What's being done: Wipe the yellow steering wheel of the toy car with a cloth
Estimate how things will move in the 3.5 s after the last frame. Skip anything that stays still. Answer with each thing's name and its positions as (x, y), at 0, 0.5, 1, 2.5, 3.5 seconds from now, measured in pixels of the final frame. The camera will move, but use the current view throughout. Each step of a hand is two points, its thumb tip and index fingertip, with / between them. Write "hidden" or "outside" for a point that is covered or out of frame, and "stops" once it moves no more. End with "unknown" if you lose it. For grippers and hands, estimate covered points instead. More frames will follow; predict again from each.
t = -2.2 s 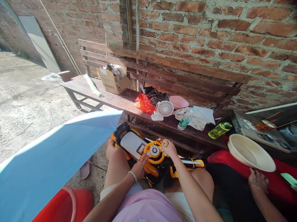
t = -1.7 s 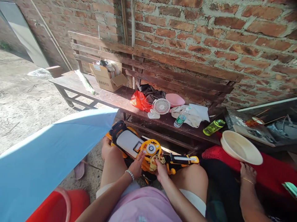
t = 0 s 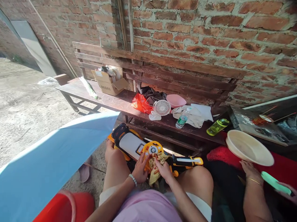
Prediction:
yellow cloth with red pattern: (157, 167) (158, 160) (154, 163) (150, 154) (165, 147)
left hand: (146, 172)/(149, 155) (152, 166)/(153, 155) unknown
right hand: (154, 158)/(153, 158) (162, 156)/(161, 155) (159, 156)/(156, 151) (167, 144)/(166, 150) (215, 146)/(203, 144)

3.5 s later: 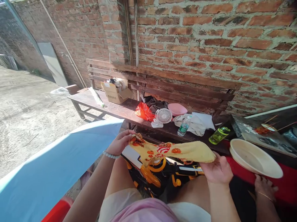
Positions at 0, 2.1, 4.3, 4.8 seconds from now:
yellow cloth with red pattern: (167, 152) (159, 156) (157, 162) (157, 162)
left hand: (135, 135)/(135, 134) (134, 146)/(134, 139) unknown
right hand: (214, 151)/(203, 150) (187, 152)/(187, 148) (178, 153)/(179, 157) (175, 159)/(174, 164)

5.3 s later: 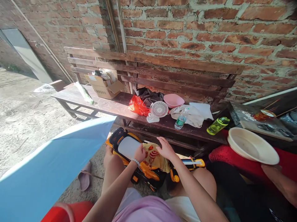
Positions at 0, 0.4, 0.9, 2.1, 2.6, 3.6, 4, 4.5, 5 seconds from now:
yellow cloth with red pattern: (155, 158) (162, 148) (159, 169) (153, 157) (147, 158) (144, 179) (156, 183) (174, 157) (196, 167)
left hand: (144, 148)/(145, 149) (162, 141)/(165, 141) (148, 135)/(151, 138) (144, 175)/(150, 165) (142, 169)/(138, 156) (147, 172)/(146, 166) (151, 174)/(155, 168) (145, 175)/(148, 161) (142, 177)/(149, 162)
right hand: (158, 148)/(155, 138) (167, 144)/(160, 127) (164, 148)/(162, 141) unknown

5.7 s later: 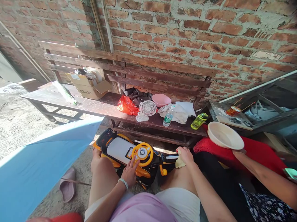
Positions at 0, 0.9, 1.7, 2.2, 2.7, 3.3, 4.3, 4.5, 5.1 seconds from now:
yellow cloth with red pattern: (180, 161) (171, 158) (147, 148) (141, 150) (143, 167) (138, 153) (137, 156) (139, 157) (150, 158)
left hand: (133, 175)/(139, 160) (135, 176)/(140, 160) (133, 176)/(140, 161) (132, 164)/(131, 156) (129, 161)/(133, 159) (130, 175)/(134, 158) stops
right hand: (178, 152)/(176, 151) (173, 152)/(173, 146) (148, 145)/(144, 142) (143, 148)/(141, 142) (147, 169)/(142, 165) (141, 153)/(136, 150) (140, 154)/(138, 150) (139, 162)/(138, 159) (151, 154)/(149, 148)

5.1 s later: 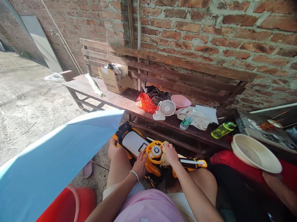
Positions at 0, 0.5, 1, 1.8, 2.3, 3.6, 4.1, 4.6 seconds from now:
yellow cloth with red pattern: (164, 157) (150, 167) (162, 169) (165, 161) (168, 151) hidden hidden (163, 181)
right hand: (166, 154)/(164, 148) (151, 167)/(149, 161) (164, 166)/(160, 161) (167, 160)/(164, 160) (168, 157)/(167, 151) unknown

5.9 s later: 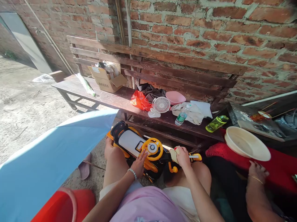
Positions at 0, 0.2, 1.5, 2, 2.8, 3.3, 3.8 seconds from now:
yellow cloth with red pattern: (174, 155) (176, 154) (190, 159) (184, 157) (176, 154) (172, 150) (142, 147)
right hand: (178, 152)/(175, 149) (179, 150)/(177, 148) (189, 152)/(189, 152) unknown

